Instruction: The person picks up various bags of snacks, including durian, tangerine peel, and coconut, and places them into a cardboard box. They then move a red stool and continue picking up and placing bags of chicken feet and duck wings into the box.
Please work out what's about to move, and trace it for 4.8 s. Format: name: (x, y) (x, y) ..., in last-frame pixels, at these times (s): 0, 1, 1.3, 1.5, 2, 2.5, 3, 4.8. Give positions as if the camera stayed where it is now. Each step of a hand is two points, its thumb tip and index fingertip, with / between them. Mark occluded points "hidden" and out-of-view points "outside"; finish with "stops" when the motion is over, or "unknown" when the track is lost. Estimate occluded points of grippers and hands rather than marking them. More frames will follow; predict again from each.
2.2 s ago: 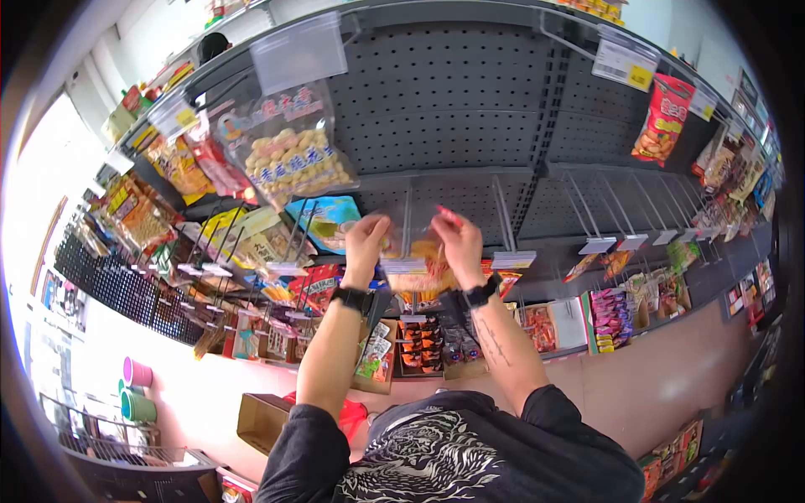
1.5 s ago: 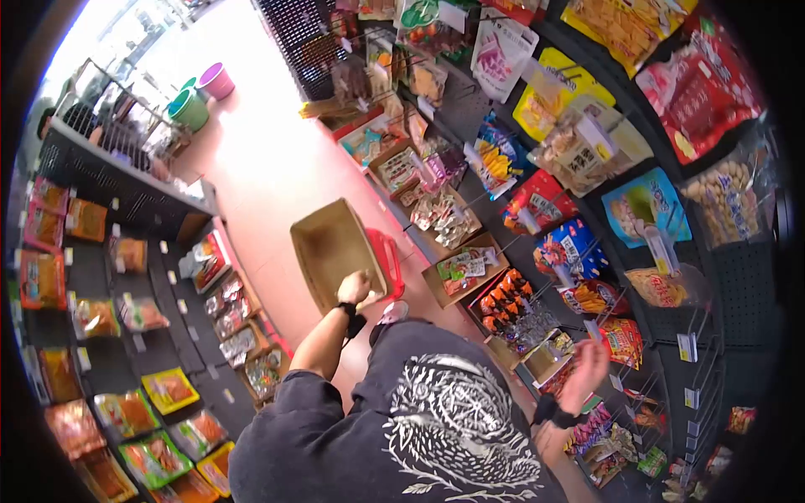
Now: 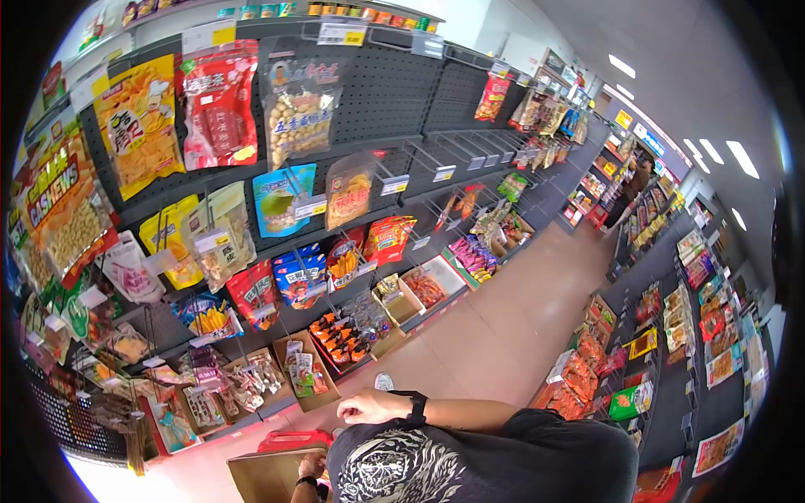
clear bag of yellow rice crisps: hidden (349, 350) (404, 263) (400, 239) (395, 221) (393, 216) (354, 209) hidden
open brown cardboard box: (274, 477) (274, 477) (274, 477) (274, 477) (274, 477) (274, 477) (274, 477) (457, 454)
red plastic stool: (294, 441) (294, 441) (294, 441) (294, 441) (294, 441) (294, 441) (294, 441) (299, 462)
left hand: (327, 463)/(325, 458) (315, 351)/(316, 349) (374, 242)/(370, 243) (371, 222)/(370, 225) (368, 200)/(370, 201) (362, 192)/(361, 192) (375, 255)/(364, 251) (465, 390)/(465, 391)
right hand: (349, 420)/(344, 414) (384, 355)/(362, 323) (421, 241)/(413, 237) (412, 211)/(404, 211) (402, 196)/(394, 196) (396, 182)/(388, 180) (371, 171)/(367, 169) (277, 471)/(258, 475)

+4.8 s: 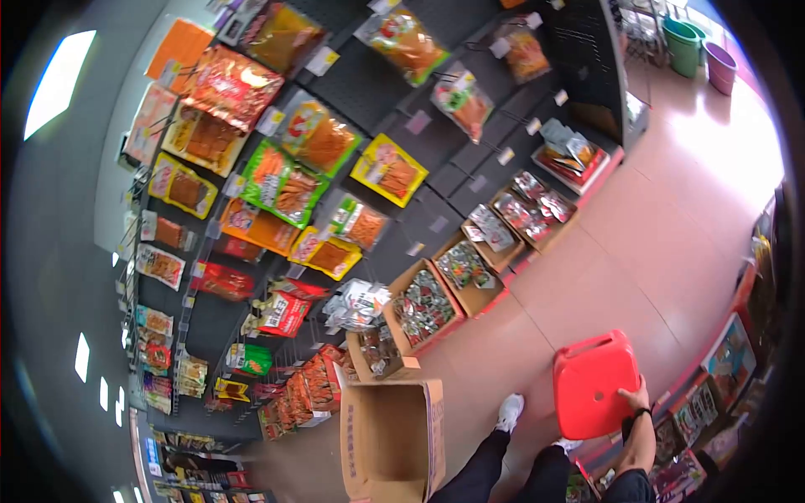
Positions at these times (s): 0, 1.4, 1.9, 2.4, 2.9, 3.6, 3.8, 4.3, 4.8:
open brown cardboard box: (391, 440) hidden (300, 495) (270, 493) (245, 475) (228, 436) (232, 432) (252, 439) (268, 428)
red plastic stool: (596, 385) hidden (357, 385) (322, 401) (297, 441) (272, 450) (272, 458) (292, 470) (342, 435)

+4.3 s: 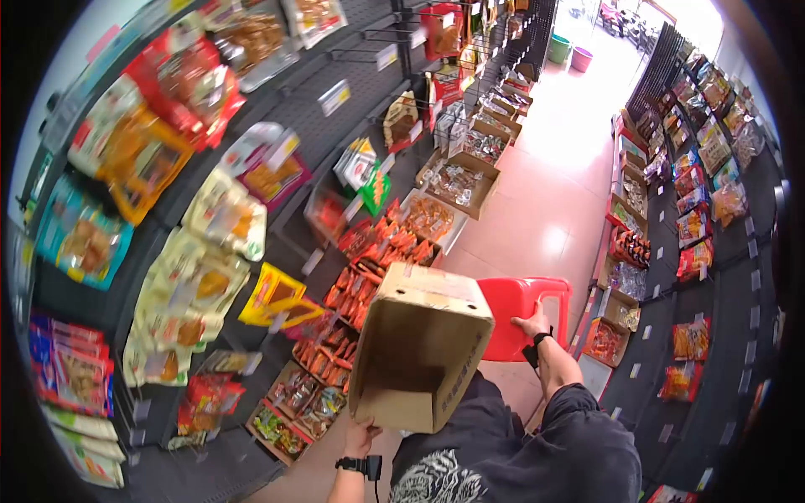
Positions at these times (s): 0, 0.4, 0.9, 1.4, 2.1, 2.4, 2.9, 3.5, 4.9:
open brown cardboard box: (419, 348) (418, 315) (468, 283) (488, 256) stops
red plastic stool: (518, 317) (483, 279) (477, 255) (449, 284) stops
cream chicken wing pouch: (157, 356) (157, 356) (157, 356) (157, 356) (157, 356) (157, 356) (151, 365) (163, 422) (469, 256)
left hand: (371, 418)/(369, 407) (410, 383)/(408, 380) (440, 332)/(435, 327) (458, 286)/(446, 290) outside (195, 427)/(187, 417) (157, 384)/(158, 383) (158, 430)/(157, 426) (363, 332)/(363, 328)
right hand: (512, 321)/(537, 299) (501, 276)/(518, 269) (502, 280)/(507, 273) (511, 289)/(512, 286) (361, 330)/(352, 318) (325, 395)/(315, 382) (297, 412)/(293, 399) (192, 437)/(181, 413) (482, 271)/(483, 265)

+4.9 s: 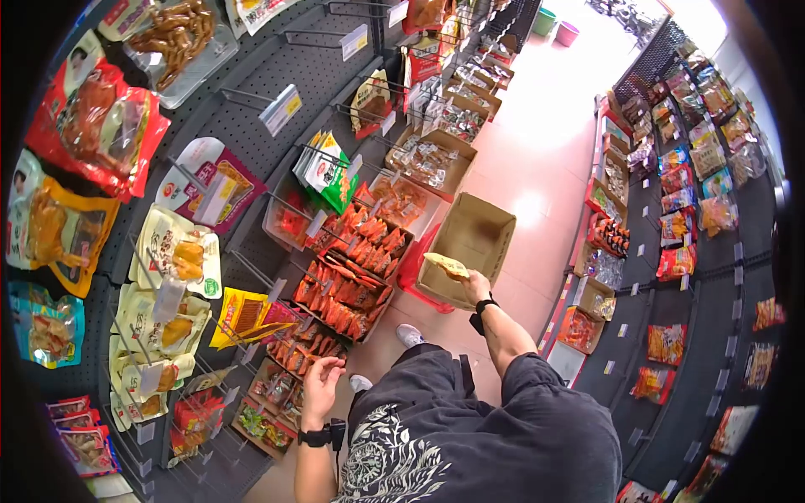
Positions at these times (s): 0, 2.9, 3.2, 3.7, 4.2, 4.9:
open brown cardboard box: (468, 249) (418, 336) (398, 346) (403, 339) stops
cream chicken wing pouch: (447, 265) (390, 350) stops
cream chicken wing pouch: (141, 400) (141, 400) (141, 400) (141, 400) (138, 396) (163, 446)
left hand: (339, 369)/(339, 362) (321, 478)/(321, 474) (319, 462)/(319, 457) (230, 444)/(231, 441) (148, 414)/(142, 409) (158, 459)/(158, 451)
right hand: (460, 278)/(461, 271) (390, 400)/(392, 398) (399, 398)/(398, 393) (415, 386)/(414, 378) (371, 390)/(371, 385) (210, 465)/(200, 444)

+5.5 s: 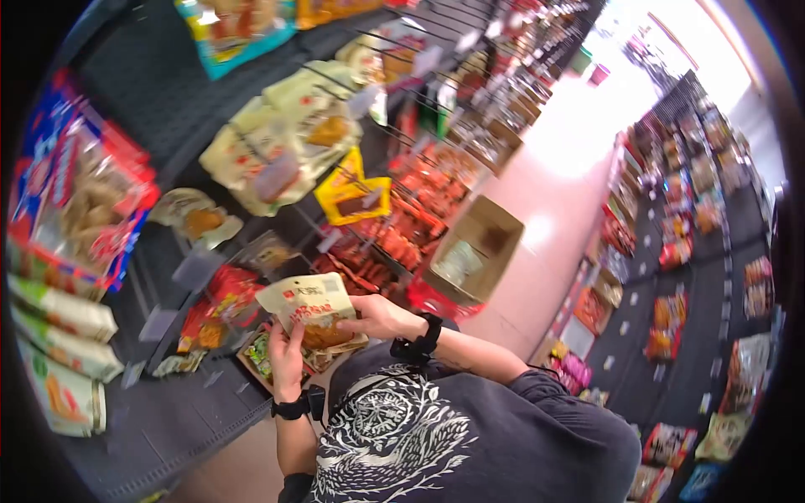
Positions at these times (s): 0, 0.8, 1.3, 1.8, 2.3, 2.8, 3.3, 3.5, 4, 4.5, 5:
cream chicken wing pouch: (458, 263) (458, 263) (450, 272) (462, 278) (480, 228) (482, 234) stops
cream chicken wing pouch: (314, 314) (468, 255) (466, 260) (474, 265) (486, 220) (487, 226) stops
cream pouch with golden chicken: (196, 219) (196, 219) (196, 219) (196, 219) (196, 219) (196, 219) (196, 219) (196, 219) (203, 214) (197, 262) (232, 300)
left hand: (300, 321)/(299, 310) (424, 326)/(419, 320) (424, 335)/(419, 333) (431, 326)/(425, 323) (446, 310)/(441, 307) (443, 304)/(437, 300) (422, 295)/(415, 293) (366, 300)/(359, 295) (206, 225)/(199, 226) (191, 282)/(195, 271) (235, 329)/(232, 310)
right hand: (343, 327)/(335, 310) (470, 278)/(463, 268) (442, 267)/(435, 265) (451, 274)/(449, 277) (487, 226)/(493, 222) (477, 246)/(480, 250) (447, 288)/(446, 292) (452, 285)/(454, 287) (364, 281)/(357, 275) (242, 285)/(241, 267) (297, 320)/(289, 305)

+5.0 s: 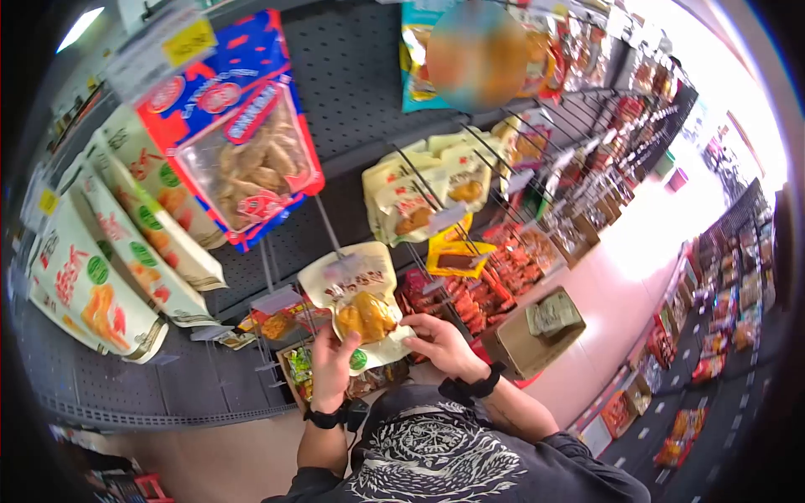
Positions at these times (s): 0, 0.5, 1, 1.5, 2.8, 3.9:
cream pouch with golden chicken: (358, 306) (451, 342) (550, 324) (537, 317) stops
cream pouch with brown meat: (405, 207) (405, 207) (405, 207) (405, 207) (431, 252) (496, 286)
left hand: (356, 331)/(352, 314) (431, 360)/(428, 347) (485, 349)/(481, 337) (465, 329)/(455, 322) (412, 260)/(411, 257) (472, 304)/(468, 301)
right hand: (407, 341)/(403, 326) (477, 347)/(472, 321) (563, 327)/(562, 326) (540, 319)/(539, 316) (463, 275)/(464, 257) (508, 315)/(502, 304)

